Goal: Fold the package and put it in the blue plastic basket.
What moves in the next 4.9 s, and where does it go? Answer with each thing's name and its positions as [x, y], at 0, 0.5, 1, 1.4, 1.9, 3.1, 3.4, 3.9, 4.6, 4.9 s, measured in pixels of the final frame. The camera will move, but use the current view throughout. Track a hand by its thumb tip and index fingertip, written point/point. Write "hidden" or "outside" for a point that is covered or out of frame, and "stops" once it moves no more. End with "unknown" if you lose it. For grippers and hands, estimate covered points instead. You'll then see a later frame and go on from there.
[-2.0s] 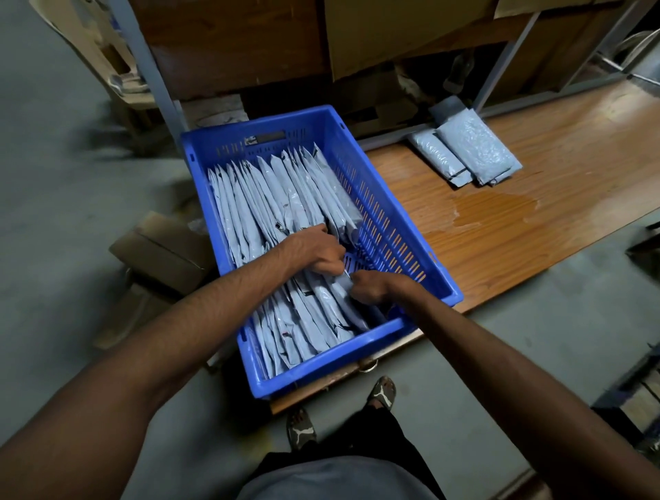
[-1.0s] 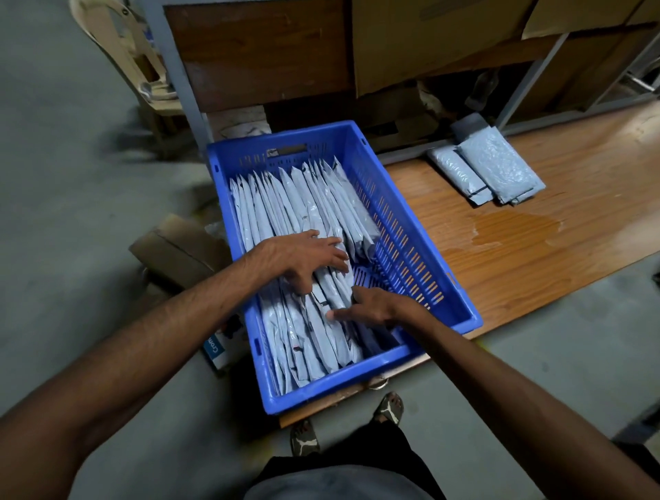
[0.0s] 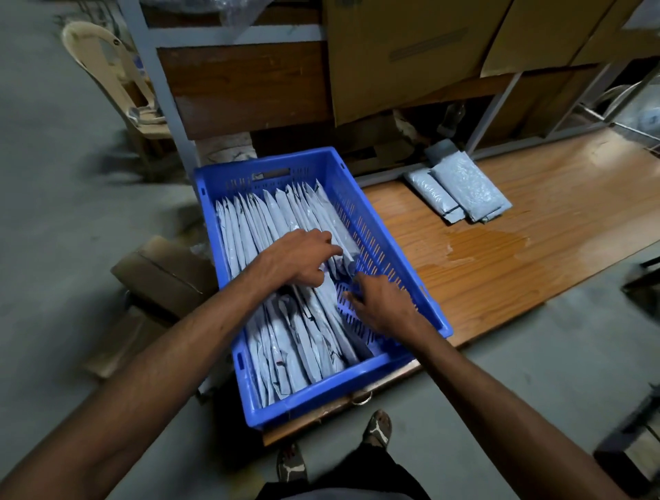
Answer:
grey plastic mailer package: [470, 186] [470, 186] [470, 186] [468, 183] [450, 192] [469, 270] [470, 271] [469, 271] stops
left hand: [320, 273]/[340, 247] [376, 224]/[373, 192] [491, 206]/[481, 178] [490, 208]/[480, 195] [480, 213]/[465, 201] [496, 257]/[476, 244] [493, 258]/[476, 241] [492, 258]/[473, 243] [485, 260]/[467, 245] [484, 260]/[465, 246]
right hand: [347, 291]/[360, 290] [409, 222]/[412, 208] [513, 204]/[520, 184] [509, 206]/[512, 192] [494, 205]/[497, 198] [515, 248]/[499, 236] [511, 251]/[500, 234] [508, 252]/[496, 235] [499, 257]/[489, 237] [498, 256]/[487, 237]

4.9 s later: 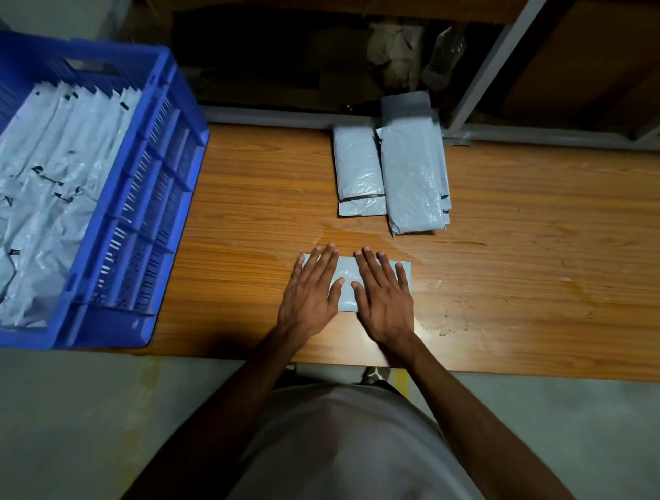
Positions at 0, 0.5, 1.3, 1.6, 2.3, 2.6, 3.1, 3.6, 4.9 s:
grey plastic mailer package: [351, 283] [350, 291] [351, 272] [352, 271] [356, 274] [357, 273] [356, 273] [351, 278] [287, 240]
left hand: [339, 279]/[333, 251] [332, 285]/[336, 258] [339, 272]/[337, 246] [340, 271]/[340, 244] [348, 264]/[346, 234] [348, 266]/[344, 239] [348, 268]/[345, 237] [341, 287]/[337, 247] [275, 226]/[298, 213]
right hand: [359, 282]/[364, 252] [370, 285]/[372, 261] [363, 278]/[369, 247] [364, 277]/[368, 247] [370, 270]/[374, 241] [370, 271]/[374, 243] [370, 272]/[372, 243] [369, 289]/[371, 255] [304, 252]/[310, 243]

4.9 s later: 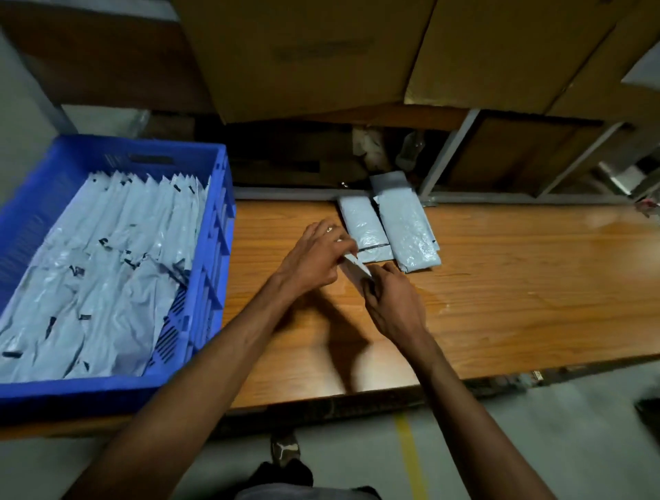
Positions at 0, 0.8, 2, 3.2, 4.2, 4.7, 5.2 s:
grey plastic mailer package: [356, 271] [140, 257] [126, 306] [129, 336] [134, 325] [141, 316] [141, 316]
left hand: [333, 266]/[352, 253] [171, 204]/[168, 128] [106, 309]/[127, 299] [149, 305]/[168, 291] [99, 299]/[108, 250] [95, 273]/[106, 229] [172, 198]/[181, 169]
right hand: [366, 280]/[367, 275] [179, 241]/[180, 252] [135, 316]/[151, 311] [135, 335]/[143, 352] [105, 291]/[170, 281] [125, 272]/[165, 252] [215, 208]/[225, 182]

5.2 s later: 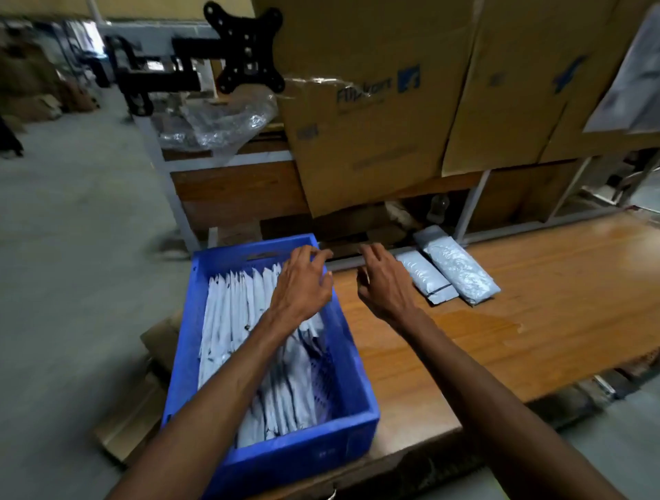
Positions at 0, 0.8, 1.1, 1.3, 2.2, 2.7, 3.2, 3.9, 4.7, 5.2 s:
grey mailer package with black strip: [426, 275] [426, 271] [418, 280] [419, 276] [445, 256] [427, 295] [428, 348] [423, 352] [427, 353] [430, 354]
left hand: [327, 275]/[326, 254] [448, 279]/[439, 266] [440, 290]/[420, 293] [447, 279]/[441, 281] [487, 271]/[475, 229] [467, 302]/[444, 272] [454, 346]/[438, 325] [438, 339]/[420, 324] [439, 337]/[421, 320] [446, 335]/[424, 319]
right hand: [360, 275]/[361, 256] [480, 279]/[481, 269] [467, 292]/[462, 280] [458, 295]/[451, 274] [499, 242]/[491, 236] [467, 282]/[470, 272] [469, 330]/[460, 318] [450, 339]/[439, 319] [460, 329]/[443, 317] [463, 331]/[447, 317]

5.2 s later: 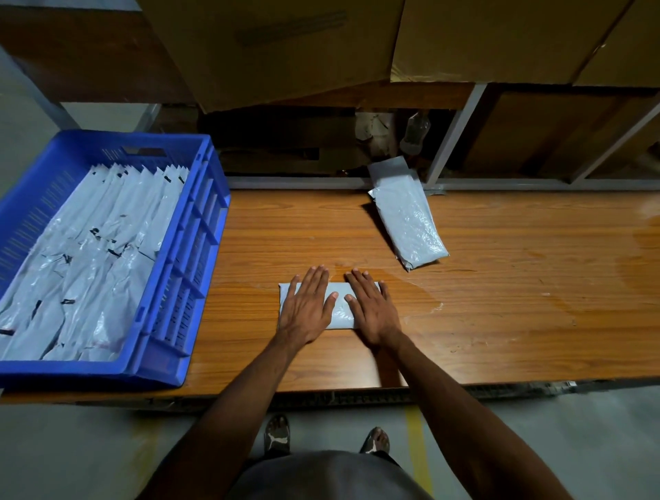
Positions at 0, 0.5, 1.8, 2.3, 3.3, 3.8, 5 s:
left hand: [333, 293]/[323, 269] [313, 304]/[318, 280] [320, 296]/[318, 274] [332, 293]/[328, 273] [325, 293]/[326, 268] [321, 341]/[320, 316] [325, 304]/[323, 281]
right hand: [352, 294]/[352, 273] [345, 301]/[352, 281] [342, 299]/[342, 277] [353, 297]/[350, 277] [346, 300]/[354, 282] [353, 342]/[352, 314] [347, 304]/[352, 281]

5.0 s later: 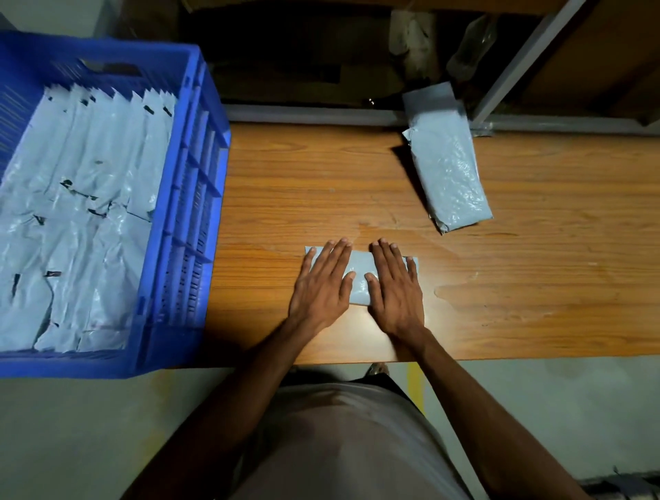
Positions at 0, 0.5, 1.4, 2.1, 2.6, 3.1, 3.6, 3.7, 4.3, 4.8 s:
grey mailer package with black strip: [360, 276] [353, 297] [97, 285] [112, 253] [126, 265] [143, 280] [143, 279] [140, 278] [146, 278] [146, 278]
left hand: [349, 273]/[346, 245] [343, 288]/[357, 257] [85, 239]/[22, 131] [105, 248]/[116, 235] [99, 237]/[105, 236] [125, 254]/[151, 237] [131, 249]/[155, 231] [125, 245]/[150, 222] [123, 209]/[136, 180] [289, 236]/[297, 200]
right hand: [374, 274]/[379, 246] [364, 299]/[382, 279] [98, 294]/[109, 320] [84, 287]/[88, 296] [123, 295]/[120, 301] [126, 292]/[147, 293] [126, 292]/[149, 292] [119, 289]/[150, 283] [162, 224]/[171, 204] [331, 242]/[346, 223]

